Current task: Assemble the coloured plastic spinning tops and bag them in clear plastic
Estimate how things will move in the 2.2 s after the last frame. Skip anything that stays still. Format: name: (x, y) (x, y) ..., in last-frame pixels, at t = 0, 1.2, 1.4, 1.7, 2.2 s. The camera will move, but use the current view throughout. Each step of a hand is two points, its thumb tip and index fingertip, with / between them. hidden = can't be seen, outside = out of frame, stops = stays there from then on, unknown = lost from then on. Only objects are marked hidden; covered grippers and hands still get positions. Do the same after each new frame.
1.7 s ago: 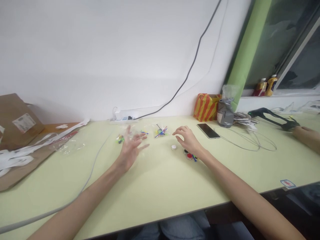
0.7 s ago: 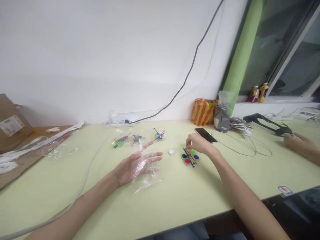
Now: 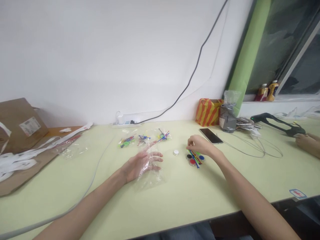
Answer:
right hand: (187, 148)/(189, 150) (178, 149)/(176, 153) (179, 148)/(178, 151) (176, 151)/(175, 154) (177, 152)/(174, 156)

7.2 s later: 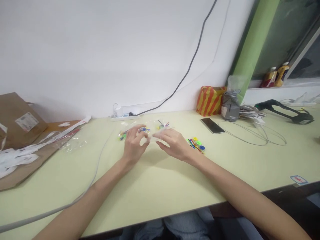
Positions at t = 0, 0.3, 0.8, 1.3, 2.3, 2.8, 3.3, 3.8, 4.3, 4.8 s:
clear plastic bag: (151, 143) (151, 135) (156, 155) stops
white spinning top disc: (174, 146) (174, 146) (173, 143) (160, 143) (158, 145) stops
white spinning top stick: hidden hidden hidden hidden hidden hidden hidden hidden (167, 126) (160, 142)
left hand: (149, 137)/(148, 139) (150, 135)/(147, 130) (149, 143)/(158, 134) (161, 144)/(162, 144) (158, 146)/(159, 145) (158, 147)/(160, 145) (158, 147)/(160, 145) (159, 147)/(160, 144) (158, 146)/(159, 144) (162, 145)/(156, 144)
right hand: (158, 141)/(154, 140) (172, 125)/(167, 123) (175, 146)/(174, 145) (163, 146)/(161, 144) (195, 149)/(193, 146) (195, 148)/(194, 146) (194, 145)/(192, 144) (190, 142)/(188, 142) (175, 130)/(173, 131) (158, 140)/(160, 144)

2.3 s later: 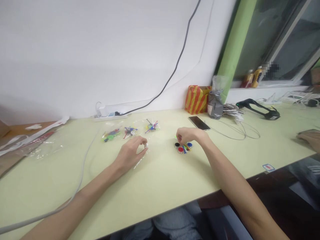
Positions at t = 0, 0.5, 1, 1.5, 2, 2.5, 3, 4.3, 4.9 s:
white spinning top stick: hidden hidden hidden hidden (155, 126) (146, 142) (141, 140) (143, 141) (138, 144)
left hand: (145, 147)/(147, 145) (146, 148)/(147, 145) (145, 147)/(147, 146) (146, 147)/(147, 145) (145, 147)/(146, 145) (149, 145)/(144, 144) (149, 145)/(143, 142) (149, 146)/(144, 139) (145, 144)/(145, 138)
right hand: (183, 147)/(181, 145) (183, 146)/(182, 144) (182, 143)/(180, 142) (178, 141)/(177, 141) (163, 129)/(161, 131) (144, 141)/(147, 145) (148, 138)/(148, 141) (149, 138)/(148, 141) (147, 142)/(144, 145)

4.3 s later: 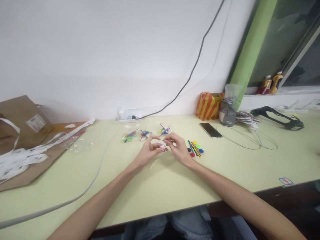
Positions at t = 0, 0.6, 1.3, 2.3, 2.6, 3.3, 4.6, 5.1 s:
clear plastic bag: (159, 159) (159, 159) (159, 159) (159, 159) (159, 159) (159, 159) (163, 148) (167, 149)
left hand: (165, 148)/(161, 141) (162, 146)/(161, 140) (162, 147)/(163, 138) (163, 147)/(160, 137) (165, 149)/(165, 140) (161, 148)/(165, 144) (163, 155)/(163, 143) (167, 162)/(166, 143)
right hand: (165, 141)/(164, 143) (163, 144)/(160, 146) (163, 145)/(163, 144) (165, 145)/(162, 143) (167, 144)/(162, 139) (168, 142)/(164, 133) (175, 136)/(171, 134) (179, 140)/(173, 143)

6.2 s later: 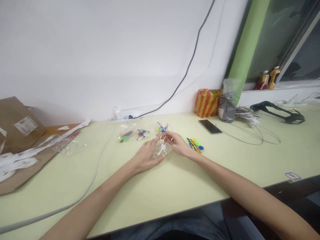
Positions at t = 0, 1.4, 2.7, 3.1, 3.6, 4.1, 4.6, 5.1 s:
clear plastic bag: (162, 147) (152, 143) (159, 139) (163, 143) (155, 147) (147, 157) stops
white spinning top disc: (163, 147) (153, 149) (163, 143) (161, 150) (155, 151) (151, 162) hidden hidden
white spinning top stick: (161, 151) (152, 155) (164, 147) (161, 157) (156, 157) hidden hidden hidden
black spinning top disc: (188, 148) (188, 148) (188, 148) (188, 147) (177, 143) stops
left hand: (164, 157)/(162, 133) (144, 131)/(144, 134) (160, 144)/(158, 134) (158, 141)/(156, 147) (147, 142)/(149, 129) (158, 147)/(149, 155) (161, 144)/(161, 147) (170, 147)/(177, 146)
right hand: (167, 141)/(161, 140) (162, 144)/(158, 136) (185, 131)/(186, 133) (187, 150)/(187, 147) (179, 140)/(176, 142) (195, 142)/(193, 141) (196, 144)/(193, 141) (195, 144)/(191, 143)

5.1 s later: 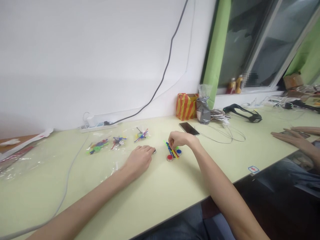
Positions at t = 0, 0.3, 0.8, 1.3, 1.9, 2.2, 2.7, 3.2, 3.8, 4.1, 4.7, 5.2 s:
black spinning top disc: (154, 151) (151, 156) (152, 157) (152, 157) (143, 166) stops
black spinning top stick: (173, 150) (173, 150) (172, 148) (166, 139) (148, 134) (141, 153) (143, 153) (140, 156) (142, 163) stops
left hand: (148, 155)/(156, 153) (143, 167)/(153, 157) (141, 168)/(153, 158) (143, 163)/(152, 163) (135, 160)/(144, 156) (123, 165)/(130, 154) (134, 155)/(141, 148) (128, 159)/(137, 157) (130, 166)/(142, 164) (132, 166)/(143, 164) (134, 170)/(139, 169) (134, 167)/(141, 165)
right hand: (174, 149)/(171, 149) (173, 151)/(171, 149) (172, 147)/(170, 147) (167, 136)/(166, 138) (153, 137)/(151, 138) (144, 155)/(142, 154) (140, 156)/(140, 157) (146, 155)/(150, 158) (148, 163)/(149, 164) (150, 161)/(150, 163) (154, 164)/(153, 167) (150, 165)/(149, 166)

